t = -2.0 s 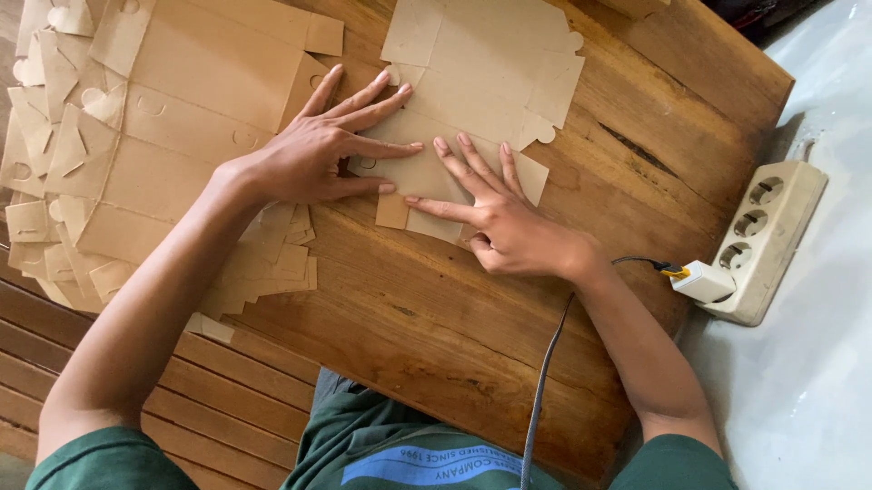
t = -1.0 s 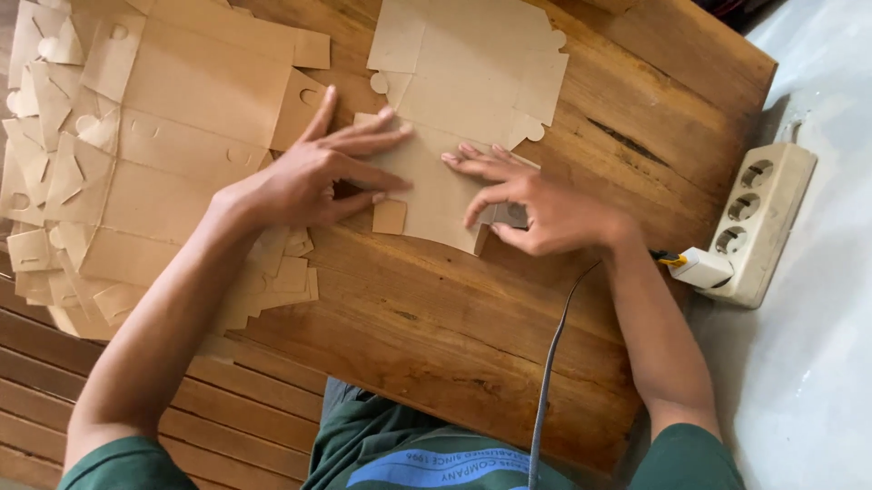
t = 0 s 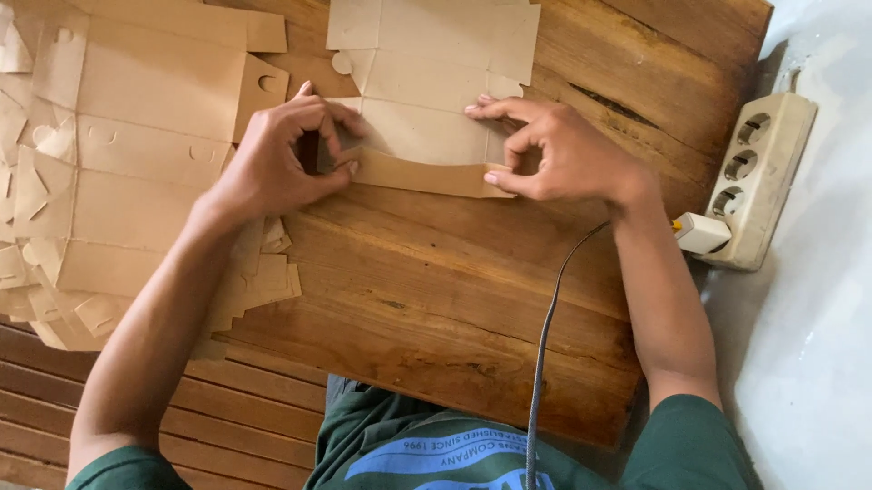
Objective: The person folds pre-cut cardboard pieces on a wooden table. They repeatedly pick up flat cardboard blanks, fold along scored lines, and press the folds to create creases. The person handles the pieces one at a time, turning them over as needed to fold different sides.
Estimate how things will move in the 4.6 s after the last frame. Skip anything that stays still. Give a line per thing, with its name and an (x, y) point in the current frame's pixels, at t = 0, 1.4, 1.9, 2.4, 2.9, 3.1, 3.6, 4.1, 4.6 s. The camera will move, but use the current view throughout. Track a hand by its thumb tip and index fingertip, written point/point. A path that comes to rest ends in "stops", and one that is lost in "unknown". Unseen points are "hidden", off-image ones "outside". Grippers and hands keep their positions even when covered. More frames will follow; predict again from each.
left hand: (354, 168)/(331, 160) (451, 181)/(453, 172) (458, 175)/(454, 175) (460, 185)/(445, 182) (462, 188)/(445, 180) (463, 189)/(445, 181) (461, 186)/(456, 175) (317, 151)/(316, 138) (360, 182)/(359, 155)
right hand: (489, 181)/(523, 192) (475, 196)/(488, 151) (477, 158)/(498, 141) (474, 193)/(488, 140) (470, 174)/(494, 138) (474, 166)/(496, 140) (472, 189)/(492, 138) (473, 178)/(464, 142) (478, 196)/(390, 162)

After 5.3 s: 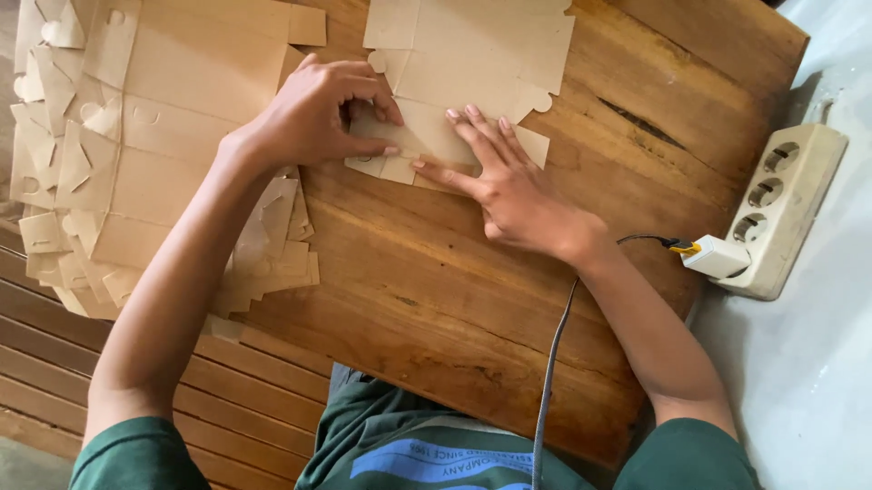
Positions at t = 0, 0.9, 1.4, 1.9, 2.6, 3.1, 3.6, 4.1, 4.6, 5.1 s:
brown die-cut cardboard box blank: (461, 84) (462, 87) (465, 92) (461, 95) (474, 98) (483, 115) stops
left hand: (399, 153)/(393, 127) (400, 155)/(399, 136) (358, 196)/(403, 191) (465, 200)/(446, 165) (489, 211)/(521, 115) (492, 209)/(527, 119) (495, 188)/(529, 132) (493, 191)/(522, 128) stops
right hand: (499, 199)/(416, 159) (505, 187)/(432, 146) (512, 226)/(495, 212) (529, 192)/(549, 125) (517, 149)/(512, 176) (507, 180)/(533, 56) (490, 214)/(524, 56) (457, 263)/(471, 95) (502, 201)/(557, 37) (483, 230)/(517, 58)

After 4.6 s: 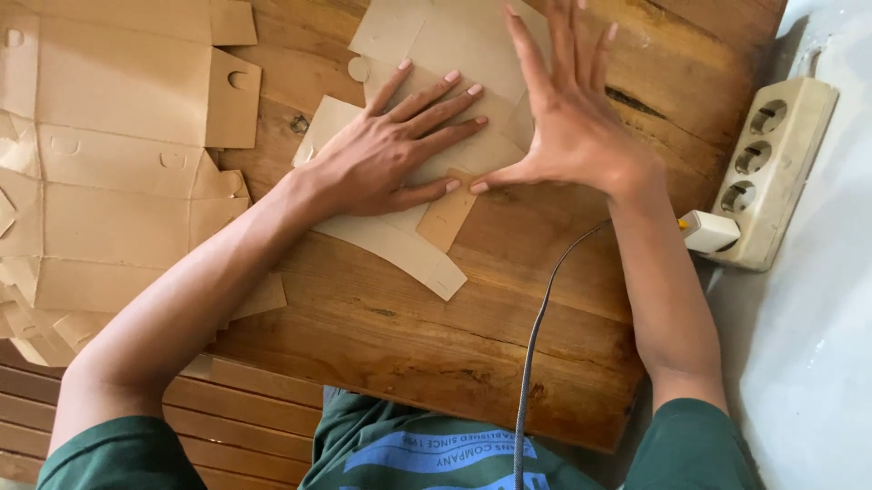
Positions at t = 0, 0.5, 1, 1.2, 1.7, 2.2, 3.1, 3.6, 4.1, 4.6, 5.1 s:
left hand: (460, 186)/(486, 121) (458, 190)/(483, 122) (457, 188)/(480, 116) (460, 190)/(486, 121) (460, 189)/(487, 120) (456, 188)/(480, 115) (459, 186)/(488, 118) (430, 118)/(431, 108) (337, 75)/(329, 104) (393, 150)/(388, 153) (368, 142)/(369, 121)
right hand: (472, 197)/(512, 10) (454, 230)/(469, 38) (434, 260)/(429, 77) (455, 227)/(471, 38) (469, 202)/(499, 18) (434, 259)/(430, 75) (472, 191)/(506, 12) (430, 234)/(439, 73) (428, 241)/(405, 114) (438, 193)/(412, 125) (433, 198)/(399, 158)

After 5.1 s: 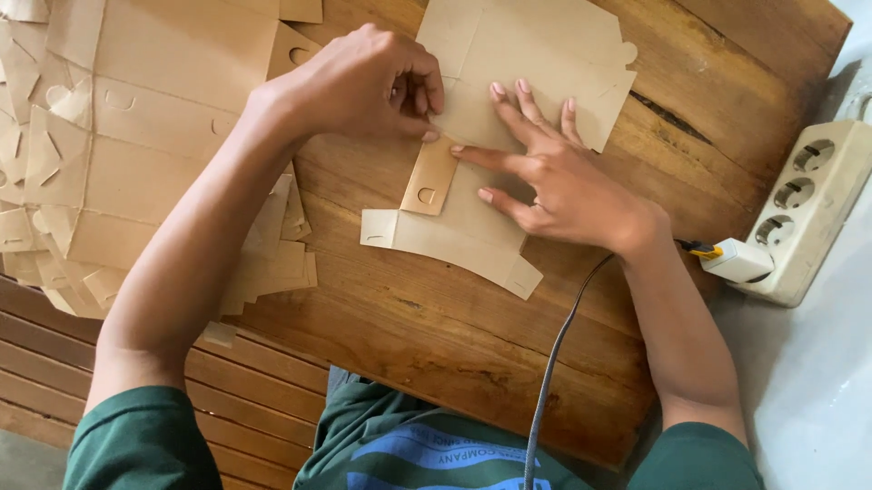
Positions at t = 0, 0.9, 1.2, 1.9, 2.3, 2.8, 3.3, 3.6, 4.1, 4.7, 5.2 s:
left hand: (421, 134)/(425, 114) (401, 198)/(423, 108) (411, 174)/(432, 100) (411, 167)/(436, 100) (402, 205)/(436, 98) (411, 180)/(436, 101) (423, 132)/(435, 100) (412, 180)/(437, 100) (406, 182)/(437, 100) (430, 122)/(436, 97) (412, 159)/(436, 100)

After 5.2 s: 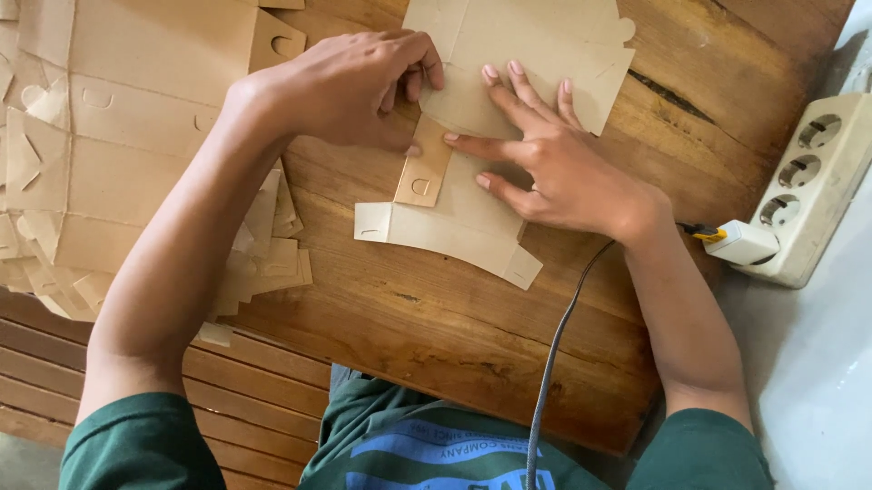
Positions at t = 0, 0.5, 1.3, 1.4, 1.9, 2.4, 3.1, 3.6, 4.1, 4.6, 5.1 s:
brown die-cut cardboard box blank: (493, 112) (493, 112) (496, 118) (496, 115) (501, 104) (476, 112) (466, 144) (463, 156) (441, 175) stops
left hand: (404, 149)/(427, 86) (400, 179)/(430, 88) (399, 155)/(436, 105) (398, 170)/(437, 97) (390, 119)/(409, 78) outside/(350, 31) (414, 66)/(369, 27) (476, 149)/(520, 96) (497, 190)/(501, 173) stops
right hand: (482, 180)/(445, 144) (481, 179)/(443, 143) (544, 156)/(503, 149) (578, 177)/(518, 167) (574, 154)/(577, 140) (637, 80)/(608, 50) (572, 95)/(593, 119) (548, 124)/(541, 120) (550, 187)/(615, 83) (502, 213)/(570, 97) (523, 191)/(590, 91)

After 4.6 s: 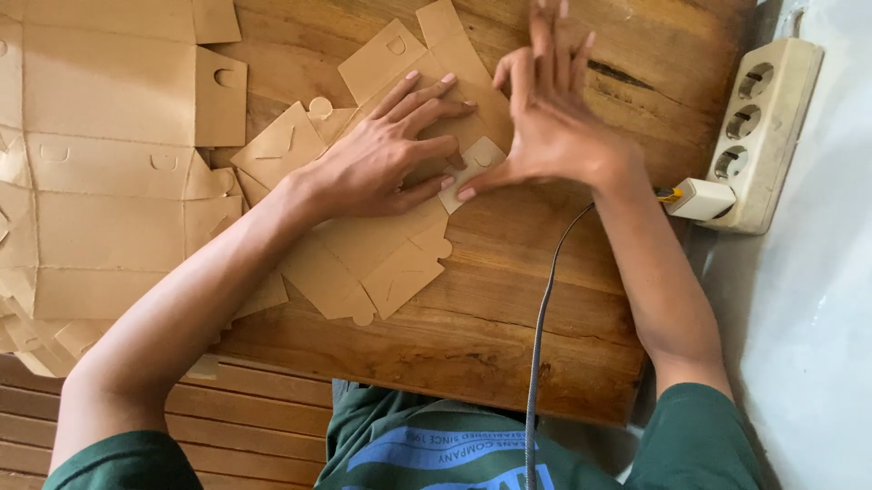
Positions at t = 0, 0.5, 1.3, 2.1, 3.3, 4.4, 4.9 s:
left hand: (450, 182)/(451, 166) (450, 180)/(454, 164) (448, 180)/(458, 161) (450, 177)/(461, 161) (449, 176)/(460, 160) (426, 112)/(364, 36) (385, 104)/(383, 53)
right hand: (459, 203)/(506, 84) (476, 180)/(524, 76) (455, 209)/(487, 97) (497, 163)/(526, 73) (466, 196)/(482, 64) (435, 225)/(438, 57) (471, 187)/(464, 56)

